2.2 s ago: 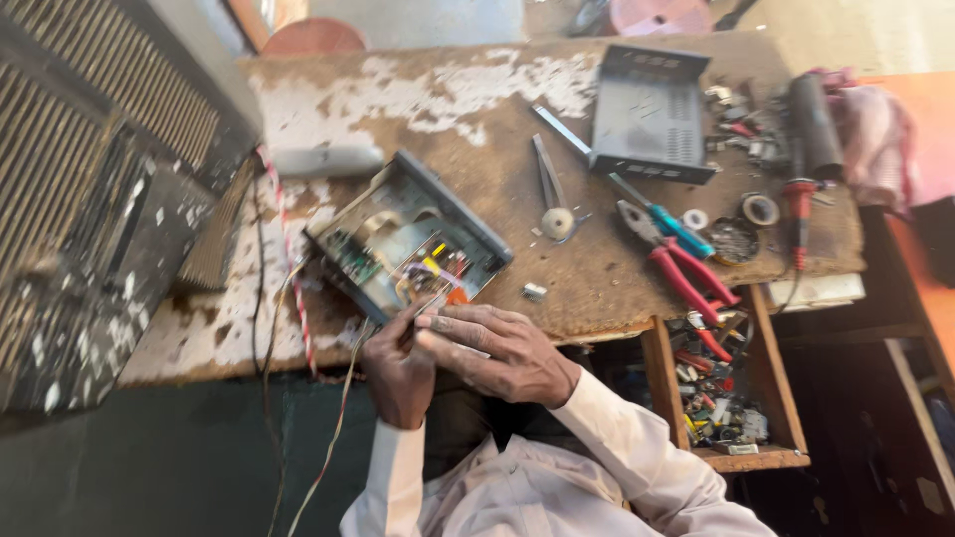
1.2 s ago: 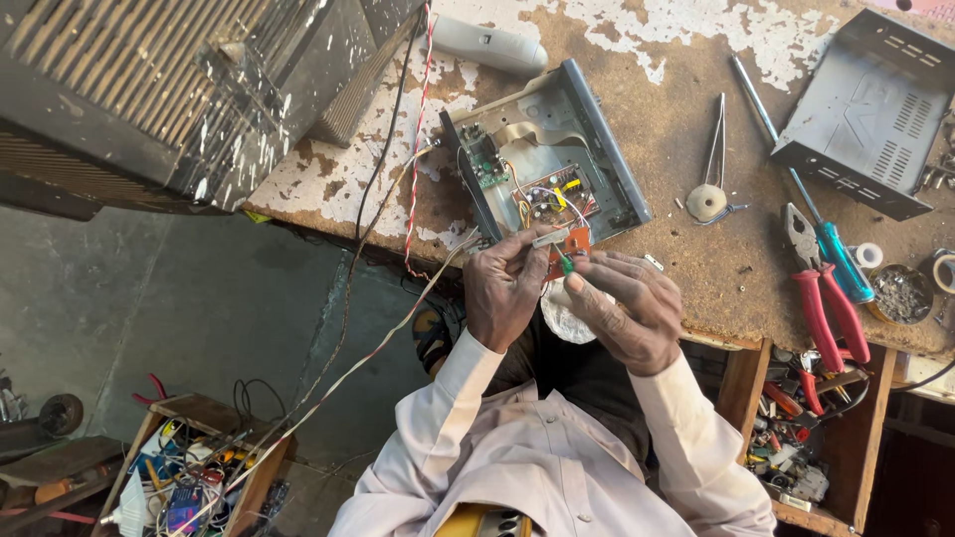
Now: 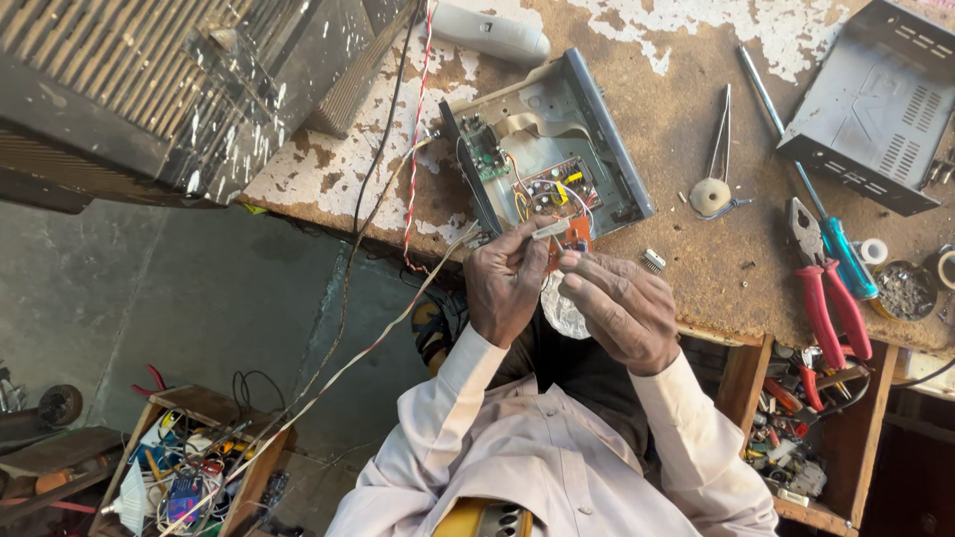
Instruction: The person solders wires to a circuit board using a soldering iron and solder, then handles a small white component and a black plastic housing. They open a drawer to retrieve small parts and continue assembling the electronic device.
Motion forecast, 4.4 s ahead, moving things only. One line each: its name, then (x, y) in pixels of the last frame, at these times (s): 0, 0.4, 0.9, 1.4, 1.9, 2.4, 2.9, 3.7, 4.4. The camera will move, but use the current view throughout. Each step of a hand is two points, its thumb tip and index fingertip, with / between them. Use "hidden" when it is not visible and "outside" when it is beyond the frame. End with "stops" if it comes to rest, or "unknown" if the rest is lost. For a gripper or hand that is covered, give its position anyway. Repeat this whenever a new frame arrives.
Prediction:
small green screwdriver: hidden (571, 275) (568, 249) (595, 284) (678, 245) (740, 216) (721, 205) stops
small orange and green circuit board: (569, 234) (572, 232) (569, 229) (561, 230) (562, 225) (570, 157) (563, 138) (553, 113) (548, 117)
left hand: (542, 237)/(550, 216) (546, 237)/(553, 213) (543, 232)/(555, 211) (532, 241)/(536, 216) (535, 230)/(546, 210) (543, 146)/(552, 132) (563, 131)/(565, 133) (553, 144)/(550, 88) (560, 153)/(542, 86)
right hand: (565, 290)/(568, 273) (549, 284)/(579, 268) (562, 276)/(580, 262) (567, 302)/(560, 276) (572, 277)/(586, 257) (717, 218)/(750, 201) (707, 214)/(728, 206) (712, 221)/(733, 208) (713, 226)/(732, 209)

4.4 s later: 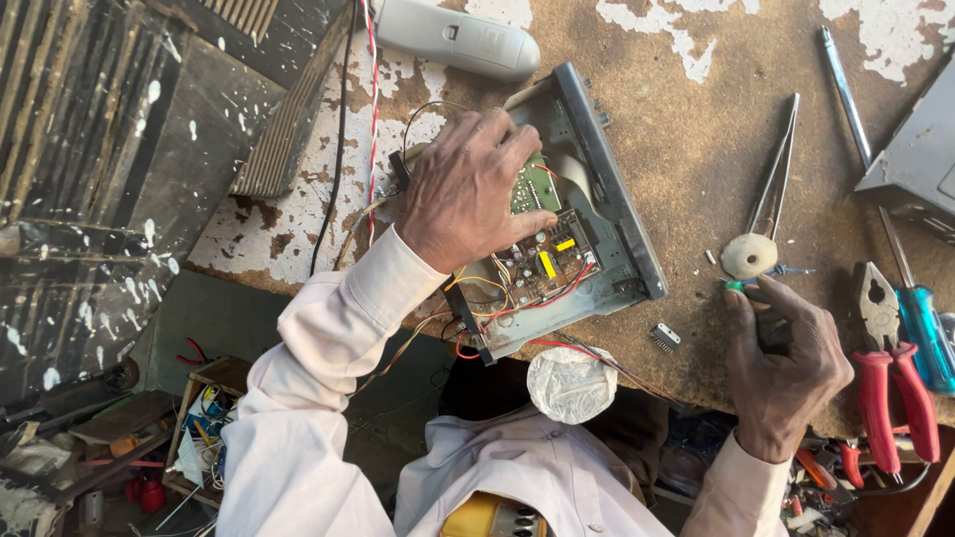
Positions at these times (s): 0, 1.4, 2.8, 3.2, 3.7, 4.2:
small green screwdriver: (742, 288) (776, 339) stops
small orange and green circuit board: (533, 189) (620, 227) stops
small red-handled cutters: (852, 459) (852, 459) (852, 459) (852, 459) (877, 459) (882, 473)
left hand: (550, 224)/(525, 150) (468, 261)/(468, 215) (686, 531)/(708, 507) outside (774, 494)/(850, 479) (802, 497)/(830, 497)
right hand: (736, 301)/(761, 286) (760, 413)/(777, 412) outside outside outside (790, 534)/(840, 525)

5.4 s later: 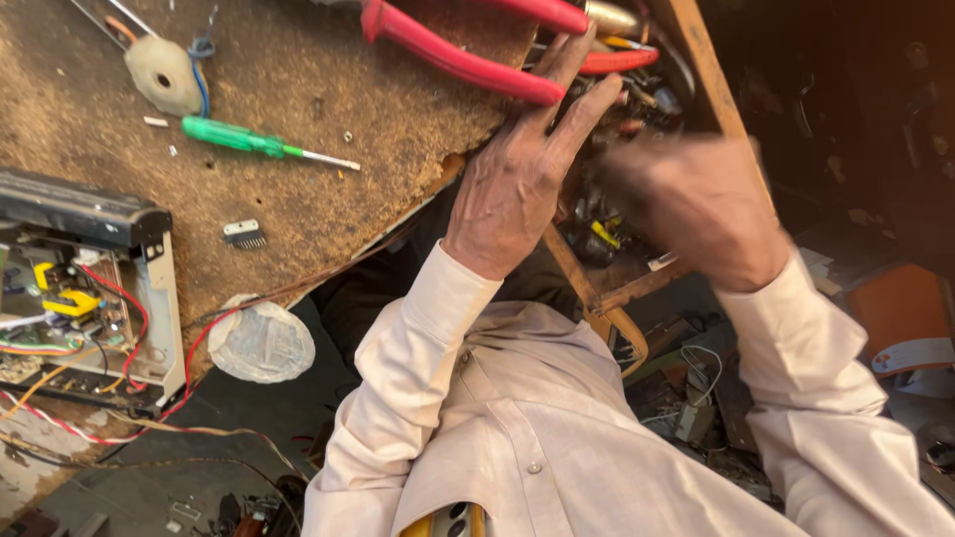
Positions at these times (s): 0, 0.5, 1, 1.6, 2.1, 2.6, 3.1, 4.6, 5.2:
brown wooden parts drawer: (634, 172) (634, 172) (634, 172) (634, 172) (634, 172) (634, 172) (634, 172) (597, 171) (597, 180)
small red-handled cutters: (597, 60) (599, 58) (598, 61) (607, 68) (602, 65) (598, 62) (599, 66) (652, 214) (652, 214)
thin silver metal tool: hidden hidden hidden hidden hidden hidden hidden (631, 177) (664, 249)
left hand: (538, 151)/(605, 73) (549, 133)/(604, 80) (543, 133)/(603, 81) (544, 149)/(612, 90) (566, 139)/(608, 97) (587, 168)/(607, 99) (613, 191)/(611, 109) (638, 267)/(616, 198) (656, 288)/(635, 226)
right hand: (587, 204)/(591, 163) (637, 165)/(681, 141) (645, 166)/(692, 136) (670, 185)/(684, 153) (663, 172)/(641, 141) (693, 154)/(666, 97) (831, 204)/(856, 126) (653, 230)/(642, 203) (705, 271)/(684, 273)

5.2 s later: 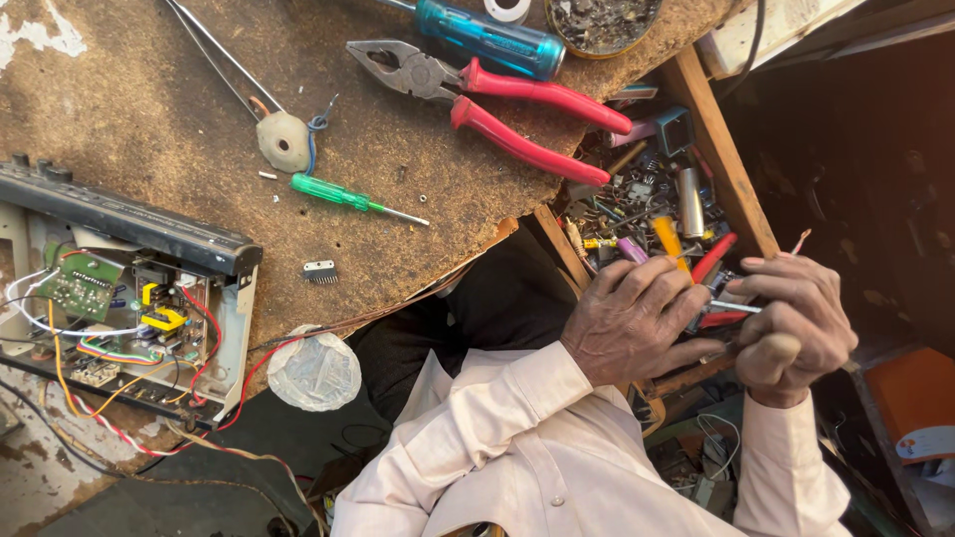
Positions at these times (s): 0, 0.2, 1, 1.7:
brown wooden parts drawer: (668, 242) (686, 223) stops
thin silver metal tool: (731, 307) (742, 309) (788, 318) (788, 318)
left hand: (721, 344)/(701, 284) (716, 321)/(705, 265) (711, 298)/(718, 251) (655, 269)/(659, 221)
right hand: (777, 330)/(750, 331) (760, 279)/(738, 286) outside outside

